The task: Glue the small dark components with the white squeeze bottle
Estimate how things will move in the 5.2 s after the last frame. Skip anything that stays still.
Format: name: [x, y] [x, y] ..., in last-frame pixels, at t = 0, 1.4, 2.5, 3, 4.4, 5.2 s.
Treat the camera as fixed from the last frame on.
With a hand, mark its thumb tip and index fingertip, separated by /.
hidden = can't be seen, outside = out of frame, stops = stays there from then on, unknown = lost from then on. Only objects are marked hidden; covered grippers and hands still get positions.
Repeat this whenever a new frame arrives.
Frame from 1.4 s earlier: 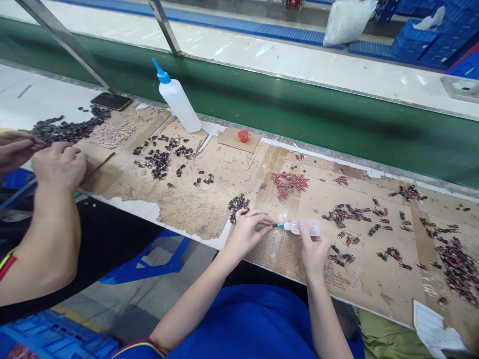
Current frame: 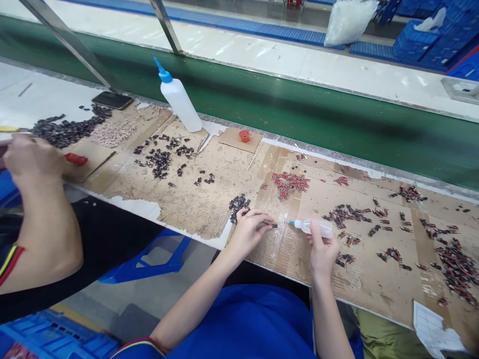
small white squeeze bottle with blue tip: [313, 228] [309, 232] [309, 232] [309, 232] [321, 232] [302, 229]
small dark component: [274, 225] [262, 214] [268, 220] [271, 225] hidden hidden
tiny red piece: hidden [268, 214] [269, 220] [271, 225] hidden hidden
left hand: [270, 226]/[273, 225] [259, 218]/[266, 213] [266, 224]/[272, 221] [270, 227]/[273, 225] [269, 222]/[272, 225] [269, 227]/[275, 227]
right hand: [311, 221]/[309, 224] [270, 216]/[266, 214] [272, 225]/[265, 222] [274, 227]/[268, 224] [313, 233]/[314, 226] [296, 223]/[296, 227]

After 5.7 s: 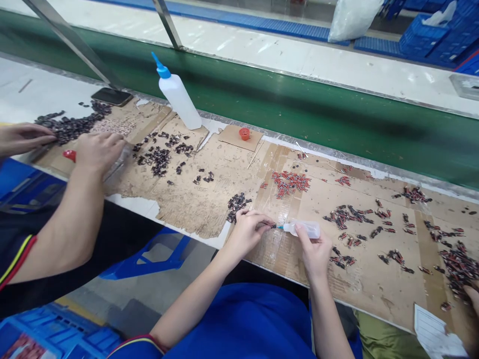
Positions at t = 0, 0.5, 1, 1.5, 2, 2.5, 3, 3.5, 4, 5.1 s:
small white squeeze bottle with blue tip: [302, 229] [301, 229] [310, 229] [312, 218] [312, 218] [312, 218] [312, 218] [312, 218] [312, 218] [326, 226]
small dark component: [273, 226] [273, 226] [274, 226] [274, 226] [266, 217] [265, 216] [267, 222] [269, 224] [276, 226] hidden
tiny red piece: hidden hidden hidden hidden hidden [267, 217] [268, 222] [271, 224] [277, 226] hidden
left hand: [269, 227]/[274, 226] [269, 227]/[274, 227] [269, 227]/[274, 227] [270, 226]/[277, 227] [262, 218]/[269, 217] [262, 218]/[270, 217] [266, 223]/[272, 223] [266, 225]/[271, 224] [275, 229]/[280, 229] [268, 221]/[274, 226]
right hand: [296, 224]/[296, 227] [295, 225]/[294, 227] [305, 223]/[305, 224] [298, 201]/[298, 203] [284, 196]/[282, 197] [272, 222]/[264, 221] [274, 226]/[265, 227] [274, 226]/[269, 223] [278, 230]/[277, 228] [318, 228]/[324, 221]

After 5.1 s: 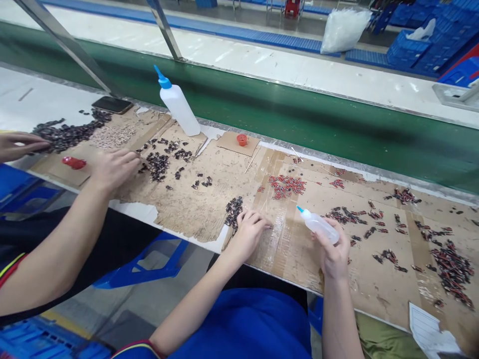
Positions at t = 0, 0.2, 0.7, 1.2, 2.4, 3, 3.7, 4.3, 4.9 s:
small white squeeze bottle with blue tip: [320, 226] [323, 227] [297, 228] [293, 227] [306, 228] [304, 218] stops
small dark component: [268, 225] [268, 225] [269, 225] [268, 226] [269, 225] [261, 220] [261, 218] stops
left hand: [265, 223]/[271, 229] [266, 224]/[271, 225] [264, 225]/[269, 216] [265, 225]/[268, 218] [264, 224]/[270, 223] [254, 221]/[262, 221] [255, 221]/[263, 220] [254, 221]/[260, 220] [253, 220]/[258, 218]
right hand: [313, 228]/[319, 222] [323, 224]/[321, 222] [292, 223]/[292, 228] [290, 222]/[289, 227] [301, 222]/[300, 224] [287, 192]/[285, 193] [281, 195]/[279, 197] [284, 197]/[279, 198] [270, 205]/[268, 207]

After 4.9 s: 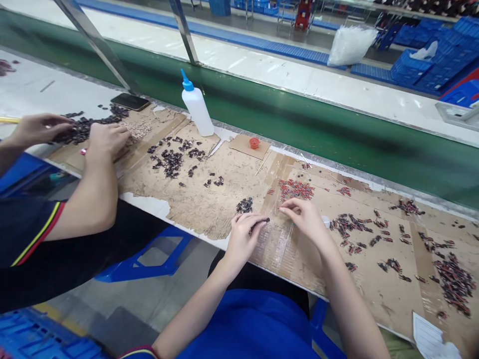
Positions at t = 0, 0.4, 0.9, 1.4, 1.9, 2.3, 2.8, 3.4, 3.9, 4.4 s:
small white squeeze bottle with blue tip: [314, 222] [314, 222] [314, 222] [314, 222] [314, 222] [314, 222] [316, 222] [323, 238] [312, 237] [307, 237]
small dark component: [267, 219] [269, 220] [270, 227] [275, 232] [295, 239] hidden hidden hidden hidden hidden
tiny red piece: [281, 208] [272, 219] [272, 227] [277, 232] [295, 239] hidden hidden hidden hidden hidden
left hand: [263, 222]/[268, 221] [266, 223]/[272, 222] [267, 227]/[273, 228] [274, 234]/[279, 235] [292, 242]/[298, 242] [260, 219]/[270, 219] [258, 222]/[266, 228] [271, 238]/[276, 235] [271, 235]/[277, 232] [273, 234]/[275, 232]
right hand: [280, 208]/[277, 210] [274, 221]/[269, 221] [274, 227]/[267, 228] [280, 234]/[276, 234] [298, 246]/[293, 241] [342, 244]/[343, 238] [305, 224]/[308, 216] [317, 234]/[318, 233] [307, 231]/[305, 236] [301, 234]/[297, 237]

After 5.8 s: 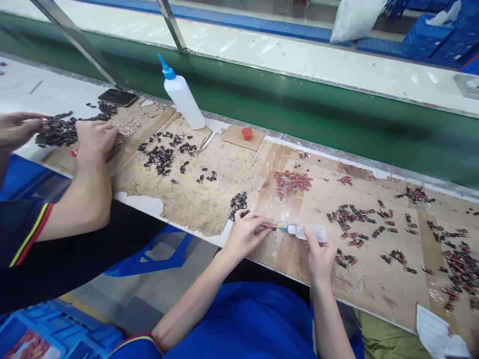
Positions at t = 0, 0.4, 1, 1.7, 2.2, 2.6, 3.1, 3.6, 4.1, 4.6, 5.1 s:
small white squeeze bottle with blue tip: [306, 231] [310, 224] [315, 235] [315, 235] [315, 235] [315, 235] [315, 235] [315, 235] [315, 235] [325, 230] [331, 230]
small dark component: [274, 228] [265, 222] [259, 217] [267, 218] [269, 218] [273, 220] [273, 222] [280, 226] hidden hidden hidden
tiny red piece: hidden hidden [281, 195] [269, 217] [271, 218] [274, 220] [274, 222] [281, 226] hidden hidden hidden
left hand: [269, 228]/[271, 228] [258, 221]/[267, 224] [253, 219]/[260, 220] [264, 222]/[271, 219] [266, 221]/[273, 221] [271, 223]/[277, 222] [271, 224]/[276, 224] [278, 229]/[285, 229] [255, 197]/[253, 197] [241, 197]/[246, 199] [275, 226]/[278, 229]
right hand: [305, 226]/[305, 237] [315, 211]/[323, 210] [280, 198]/[280, 199] [268, 218]/[268, 220] [271, 220]/[269, 221] [275, 223]/[272, 223] [276, 225]/[273, 226] [281, 230]/[277, 226] [316, 234]/[319, 217] [312, 234]/[318, 222] [326, 226]/[325, 223]

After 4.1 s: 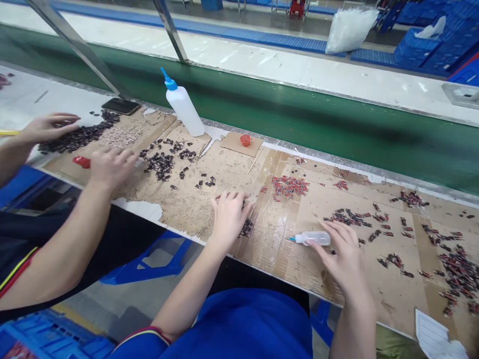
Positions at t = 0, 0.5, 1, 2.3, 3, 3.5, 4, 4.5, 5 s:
small white squeeze bottle with blue tip: [313, 238] [319, 233] [324, 232] [300, 230] [302, 231] [291, 231] stops
small dark component: hidden hidden [275, 231] [273, 230] [272, 230] [260, 223] [257, 219] [257, 219] [254, 216]
left hand: [252, 202]/[251, 202] [239, 201]/[244, 204] [273, 230]/[276, 233] [268, 231]/[271, 231] [267, 230]/[272, 230] [253, 222]/[262, 223] [250, 220]/[258, 221] [250, 220]/[258, 221] [249, 218]/[255, 218]
right hand: [312, 237]/[316, 221] [309, 237]/[314, 226] [322, 230]/[322, 227] [300, 228]/[297, 232] [303, 228]/[300, 232] [300, 205]/[305, 202] [280, 199]/[278, 200] [275, 198]/[273, 196] [270, 191]/[269, 192]

